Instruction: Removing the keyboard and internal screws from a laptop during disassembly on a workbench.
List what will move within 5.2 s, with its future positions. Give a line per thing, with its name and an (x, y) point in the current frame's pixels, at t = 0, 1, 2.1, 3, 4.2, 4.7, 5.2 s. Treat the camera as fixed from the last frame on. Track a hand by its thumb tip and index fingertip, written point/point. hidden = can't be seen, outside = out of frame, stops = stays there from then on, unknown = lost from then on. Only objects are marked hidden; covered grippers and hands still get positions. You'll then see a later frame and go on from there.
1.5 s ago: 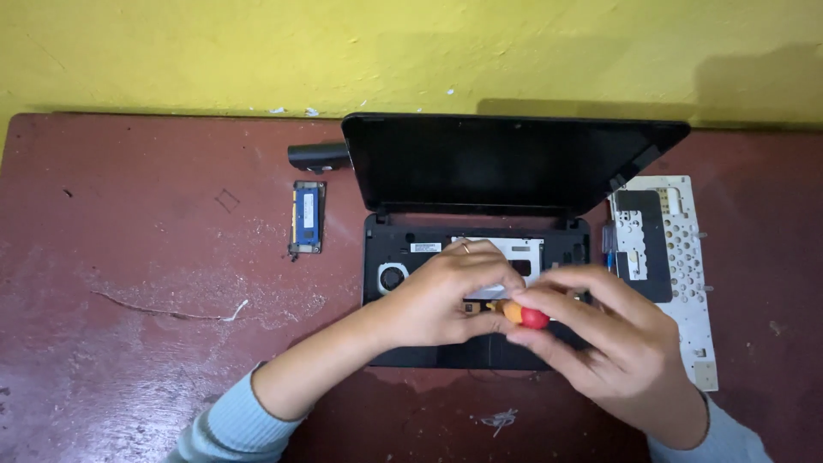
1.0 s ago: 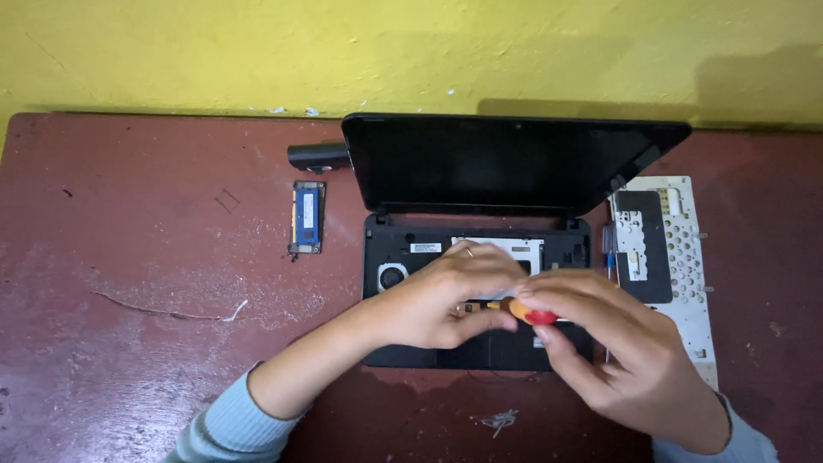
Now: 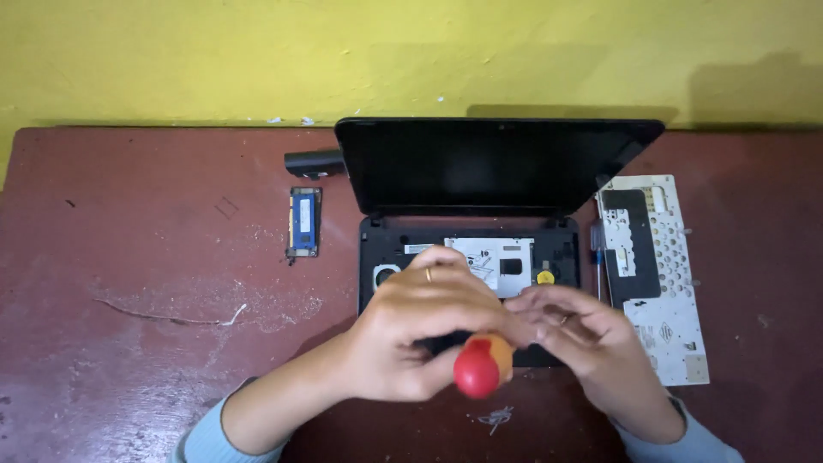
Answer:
orange screwdriver with red cap: (486, 359) (515, 339) (492, 272) (448, 266) (436, 246) (434, 250) (438, 236)
left hand: (503, 355)/(519, 339) (524, 329)/(532, 326) (399, 356)/(403, 333) (395, 343)/(400, 334) (440, 262)/(448, 237) (439, 259)/(447, 241) (438, 258)/(451, 218)
right hand: (535, 328)/(520, 301) (648, 319)/(652, 298) (484, 288)/(506, 258) (435, 277)/(446, 244) (447, 267)/(431, 226) (449, 289)/(420, 234) (438, 253)/(435, 221)

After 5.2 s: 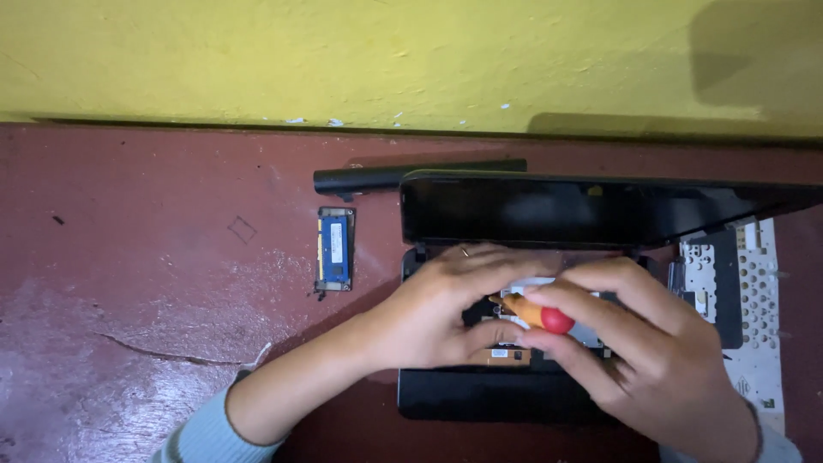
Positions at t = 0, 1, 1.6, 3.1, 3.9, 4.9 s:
orange screwdriver with red cap: (531, 310) (529, 317) (538, 325) (474, 427) (499, 369) (588, 419)
left hand: (531, 338)/(548, 285) (526, 335)/(527, 297) (523, 335)/(534, 306) (526, 439)/(517, 391) (471, 374)/(481, 358) (572, 451)/(588, 439)
right hand: (533, 333)/(531, 292) (529, 345)/(538, 301) (530, 357)/(549, 295) (534, 328)/(512, 286) (762, 372)/(757, 354) unknown

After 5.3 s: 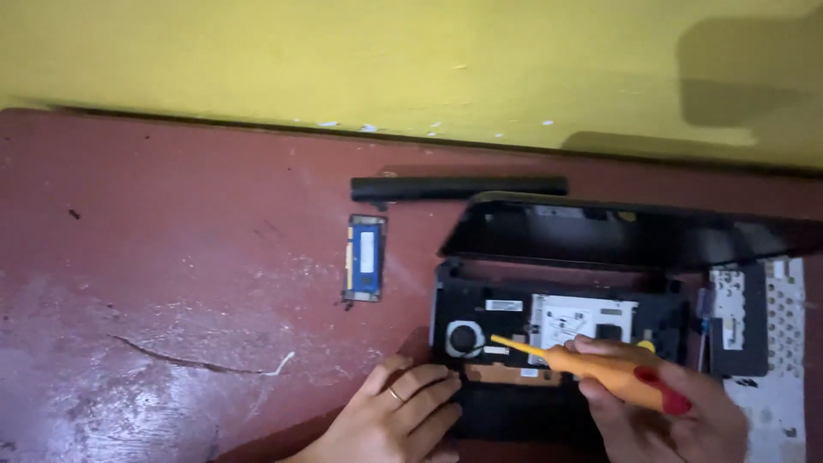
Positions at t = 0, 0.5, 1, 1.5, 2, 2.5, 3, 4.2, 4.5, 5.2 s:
orange screwdriver with red cap: (598, 372) (518, 356) (468, 353) (494, 355) (499, 360) (508, 359) (496, 364) (502, 361) (502, 358) (493, 354)
left hand: (466, 447)/(459, 408) (435, 429)/(451, 411) (446, 439)/(453, 418) (478, 374)/(501, 339) (504, 398)/(514, 338) (509, 374)/(519, 328) (504, 377)/(509, 356) (499, 369)/(491, 336) (497, 371)/(497, 338) (494, 369)/(491, 333)
right hand: (594, 389)/(653, 356) (511, 374)/(533, 354) (492, 405)/(467, 379) (505, 389)/(497, 344) (533, 396)/(499, 363) (536, 391)/(516, 351) (524, 400)/(506, 364) (501, 409)/(497, 340) (496, 407)/(497, 330) (495, 405)/(503, 336)

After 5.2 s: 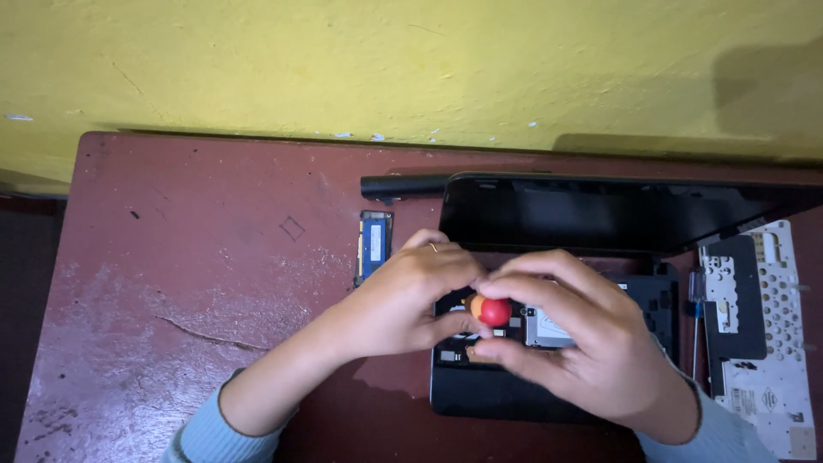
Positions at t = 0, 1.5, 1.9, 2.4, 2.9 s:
orange screwdriver with red cap: (484, 309) (491, 309) (490, 309) (490, 303) (441, 298)
left hand: (487, 328)/(484, 296) (484, 330)/(493, 290) (486, 331)/(495, 285) (486, 320)/(483, 294) (471, 327)/(463, 295)
right hand: (482, 345)/(487, 285) (494, 330)/(485, 294) (487, 324)/(487, 295) (475, 353)/(481, 271) (525, 284)/(506, 251)

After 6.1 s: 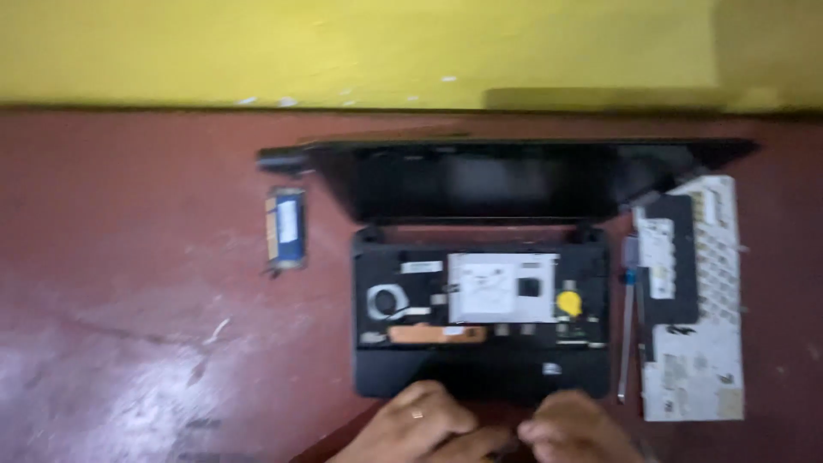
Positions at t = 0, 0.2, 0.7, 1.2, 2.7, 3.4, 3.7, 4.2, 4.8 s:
orange screwdriver with red cap: hidden (512, 451) (572, 373) (548, 384) (407, 357) (396, 396) (388, 376) (385, 385) (384, 377)
left hand: (491, 455)/(507, 434) (457, 439)/(475, 405) (436, 419)/(417, 362) (437, 425)/(420, 361) (426, 425)/(409, 362) (382, 366)/(417, 380) (415, 389)/(404, 347) (401, 388)/(414, 363) (409, 378)/(383, 342)
right hand: (553, 450)/(529, 431) (545, 417)/(539, 395) (623, 370)/(577, 348) (592, 382)/(551, 357) (387, 367)/(421, 335) (381, 424)/(314, 390) (384, 422)/(360, 369) (391, 430)/(354, 411) (380, 448)/(347, 389)

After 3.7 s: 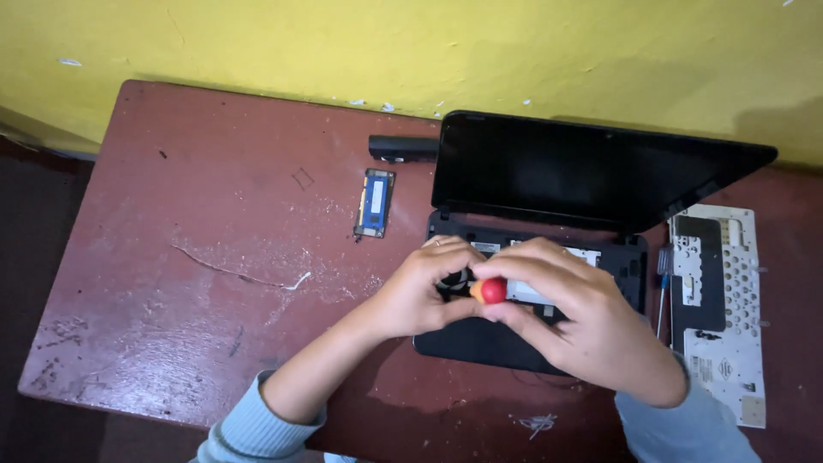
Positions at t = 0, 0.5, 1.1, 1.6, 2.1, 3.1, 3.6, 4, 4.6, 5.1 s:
left hand: (496, 314)/(489, 283) (486, 311)/(496, 296) (492, 305)/(471, 277) (488, 306)/(478, 280) (488, 328)/(498, 274) (489, 301)/(484, 283) (490, 305)/(504, 263) (494, 321)/(491, 270) (485, 309)/(496, 291) (489, 297)/(493, 274)
right hand: (488, 312)/(476, 267) (499, 311)/(478, 286) (484, 331)/(469, 276) (483, 312)/(470, 286) (495, 309)/(479, 284) (482, 310)/(468, 269) (493, 299)/(471, 277) (490, 309)/(475, 266) (492, 304)/(470, 276) (502, 297)/(472, 265)

